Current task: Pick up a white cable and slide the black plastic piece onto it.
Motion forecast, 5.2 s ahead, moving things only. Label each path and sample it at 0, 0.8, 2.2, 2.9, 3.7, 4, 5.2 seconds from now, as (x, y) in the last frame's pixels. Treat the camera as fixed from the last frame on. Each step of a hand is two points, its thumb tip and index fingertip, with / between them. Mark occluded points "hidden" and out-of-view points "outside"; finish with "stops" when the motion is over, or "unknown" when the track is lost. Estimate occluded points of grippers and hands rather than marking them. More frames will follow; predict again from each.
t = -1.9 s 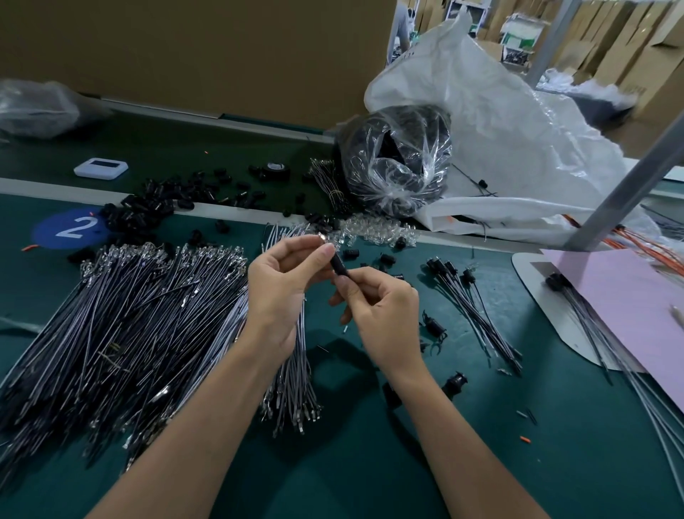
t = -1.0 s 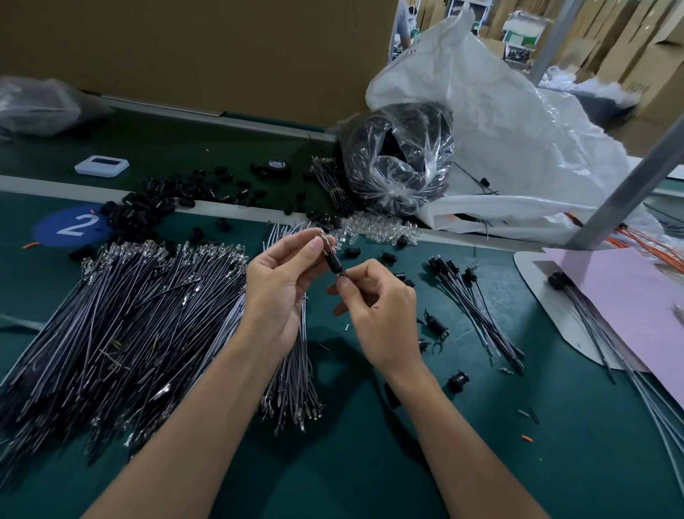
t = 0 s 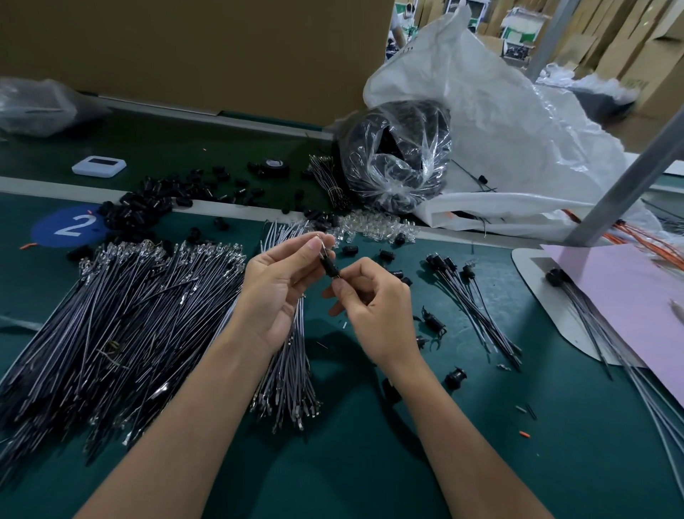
black plastic socket: (329, 265) (335, 263) (342, 241) (348, 251) (325, 235) (323, 235) (335, 254)
left hand: (318, 245)/(326, 238) (330, 250)/(335, 252) (352, 256)/(353, 235) (359, 264)/(365, 235) (335, 247)/(344, 240) (332, 248)/(342, 252) (341, 268)/(345, 245)
right hand: (337, 280)/(335, 285) (339, 275)/(333, 276) (336, 268)/(335, 271) (344, 264)/(341, 269) (325, 276)/(323, 281) (322, 280)/(320, 284) (365, 237)/(357, 229)

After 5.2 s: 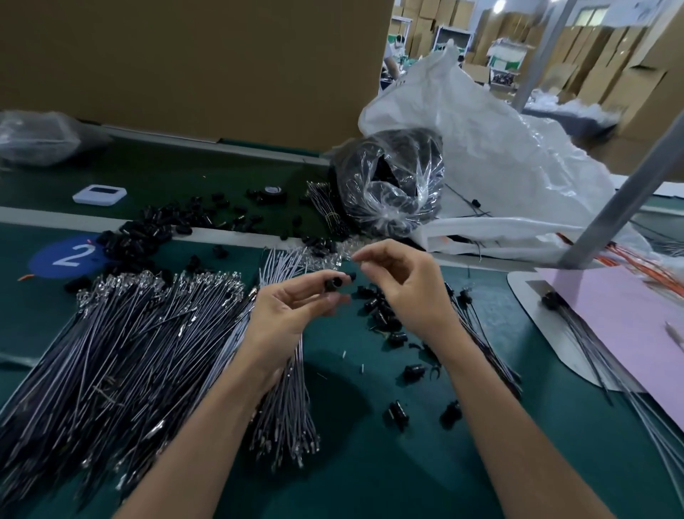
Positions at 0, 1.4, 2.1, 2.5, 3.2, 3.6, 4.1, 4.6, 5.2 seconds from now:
black plastic socket: (333, 284) (333, 269) (393, 268) (395, 269) (355, 286) (348, 286) (359, 296) (365, 296) (368, 306)
white cable: hidden (314, 330) (349, 299) (355, 303) (348, 348) (330, 347) hidden hidden hidden
black cable: hidden (311, 335) (354, 303) (360, 308) hidden hidden hidden hidden hidden
left hand: (340, 298)/(344, 275) (342, 282)/(339, 272) (361, 299)/(363, 289) (360, 300)/(363, 299) (362, 293)/(369, 275) (361, 302)/(353, 271) (369, 310)/(365, 284) (367, 307)/(360, 287) (367, 316)/(365, 296)
right hand: (363, 266)/(355, 258) (328, 299)/(322, 299) (367, 273)/(363, 272) (381, 266)/(373, 285) (335, 305)/(329, 291) (381, 272)/(379, 270) (365, 290)/(362, 282) (374, 287)/(375, 289) (372, 302)/(372, 303)

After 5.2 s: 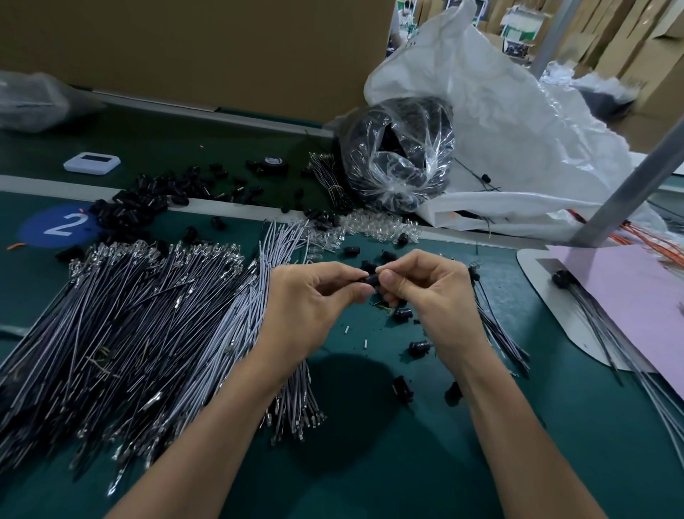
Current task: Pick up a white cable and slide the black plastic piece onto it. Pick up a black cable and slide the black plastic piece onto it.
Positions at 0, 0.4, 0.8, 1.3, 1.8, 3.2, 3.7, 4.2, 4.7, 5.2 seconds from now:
black plastic socket: (373, 279) (386, 273) (589, 214) (504, 227) (446, 236) (350, 261) stops
white cable: hidden hidden (438, 370) (441, 380) (356, 284) (350, 314) stops
left hand: (372, 289)/(370, 269) (390, 285)/(388, 265) (291, 223)/(323, 238) (397, 354)/(407, 342) (312, 280)/(329, 266) (371, 276)/(369, 266) (363, 275)/(365, 269) (362, 276)/(365, 269) (367, 272)/(370, 275) (362, 272)/(366, 276)
right hand: (377, 275)/(378, 277) (389, 263)/(387, 264) (592, 189)/(578, 201) (464, 248)/(466, 249) (454, 247)/(453, 245) (363, 276)/(362, 281) (358, 278)/(364, 290) (361, 283)/(364, 292) (364, 278)/(360, 292) (360, 286)/(353, 295)

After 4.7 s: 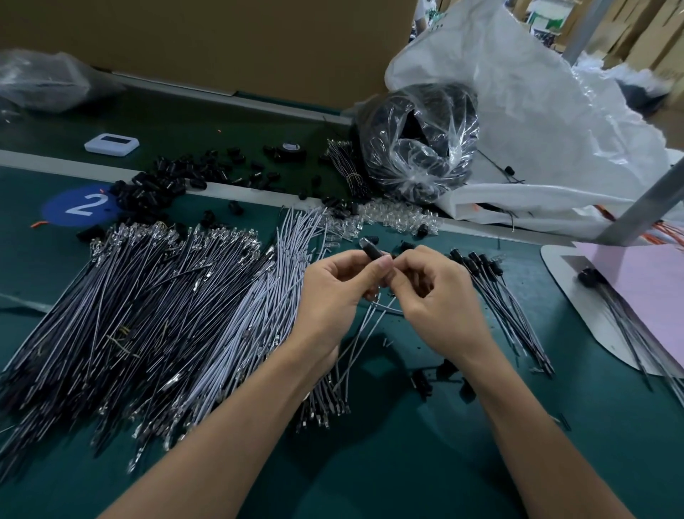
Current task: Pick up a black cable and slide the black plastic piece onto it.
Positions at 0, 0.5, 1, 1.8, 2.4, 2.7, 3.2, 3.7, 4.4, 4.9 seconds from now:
black plastic socket: (371, 250) (367, 251) (370, 255) (376, 252) (388, 246) (487, 240) hidden hidden hidden hidden
white cable: (374, 305) (372, 302) (373, 304) (373, 304) (373, 304) (374, 302) (387, 318) (391, 286) (451, 268) (458, 271)
left hand: (389, 262)/(392, 265) (384, 261)/(388, 266) (388, 267)/(388, 268) (391, 267)/(385, 231) (390, 254)/(370, 220) (362, 262)/(364, 238) (393, 316)/(395, 288) (383, 280)/(390, 279) (262, 234)/(281, 221) (204, 266)/(202, 277)
right hand: (385, 268)/(381, 282) (380, 276)/(374, 285) (381, 281)/(373, 290) (379, 278)/(375, 289) (397, 263)/(388, 277) (496, 248)/(493, 255) (418, 305)/(412, 297) (390, 292)/(385, 285) (467, 238)/(459, 244) (464, 239)/(457, 250)

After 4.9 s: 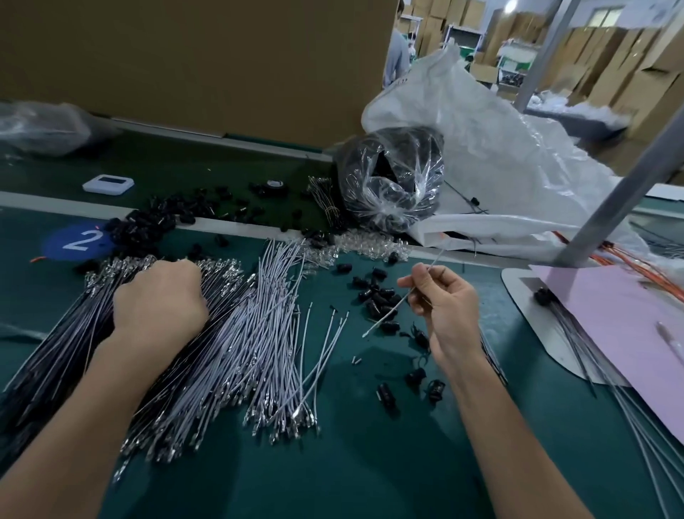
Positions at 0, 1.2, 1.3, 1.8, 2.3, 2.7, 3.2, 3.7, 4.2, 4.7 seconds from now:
white cable: (409, 292) (386, 308) (384, 309) (440, 273) (413, 274) (380, 278) (385, 275) (363, 284) (368, 285) (368, 288)
black cable: hidden (384, 308) (383, 309) (432, 283) (402, 285) (377, 287) (379, 285) (365, 288) stops
black plastic socket: hidden hidden hidden (381, 316) (343, 275) (329, 275) (339, 282) (352, 289) (327, 267) (330, 271)
left hand: (189, 294)/(187, 304) (364, 332)/(388, 332) (358, 336)/(382, 338) (388, 324)/(386, 306) (333, 284)/(342, 277) (323, 281)/(331, 273) (336, 288)/(342, 278) (348, 287)/(354, 276) (314, 266)/(310, 257) (322, 273)/(320, 264)
right hand: (416, 265)/(412, 274) (387, 279)/(372, 281) (386, 281)/(375, 286) (432, 262)/(426, 263) (403, 271)/(403, 268) (380, 284)/(379, 279) (381, 279)/(380, 276) (363, 290)/(362, 282) (367, 290)/(367, 288) (368, 291)/(367, 291)

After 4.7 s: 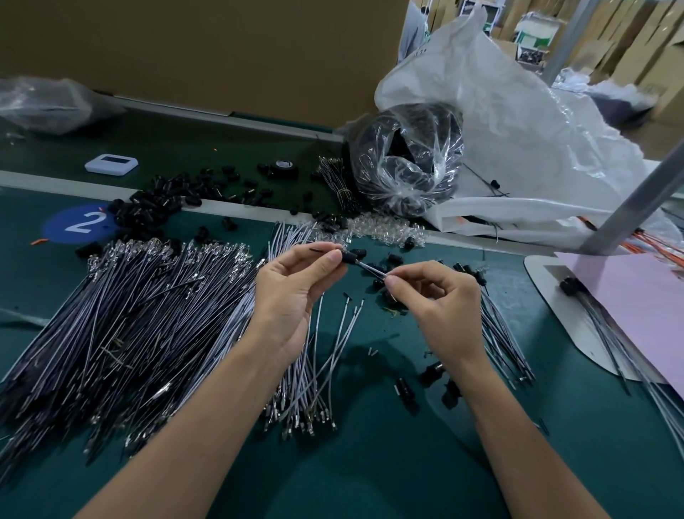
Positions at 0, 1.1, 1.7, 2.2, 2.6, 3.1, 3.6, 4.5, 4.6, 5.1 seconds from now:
white cable: (387, 276) (390, 268) (391, 270) (387, 272) (373, 277) (362, 265) (336, 251) (374, 297) (370, 294) (368, 290)
black cable: (379, 277) (386, 275) (384, 274) (383, 275) (367, 278) (360, 271) (338, 256) (381, 313) (382, 310) (381, 305)
black plastic socket: (347, 257) (349, 254) (354, 256) (360, 263) (376, 282) (380, 280) (391, 269) (365, 257) (358, 251) (363, 259)
left hand: (339, 259)/(336, 249) (336, 256)/(330, 235) (340, 260)/(335, 238) (349, 266)/(342, 242) (366, 286)/(363, 258) (324, 248)/(332, 247) (296, 240)/(300, 239) (378, 271)/(371, 258) (363, 266)/(363, 252) (377, 271)/(379, 264)
right hand: (386, 279)/(386, 279) (392, 270)/(390, 270) (391, 270)/(390, 272) (387, 275)/(389, 273) (370, 289)/(376, 267) (376, 285)/(381, 274) (386, 276)/(393, 268) (377, 274)/(373, 266) (369, 277)/(368, 268) (365, 278)/(357, 278)

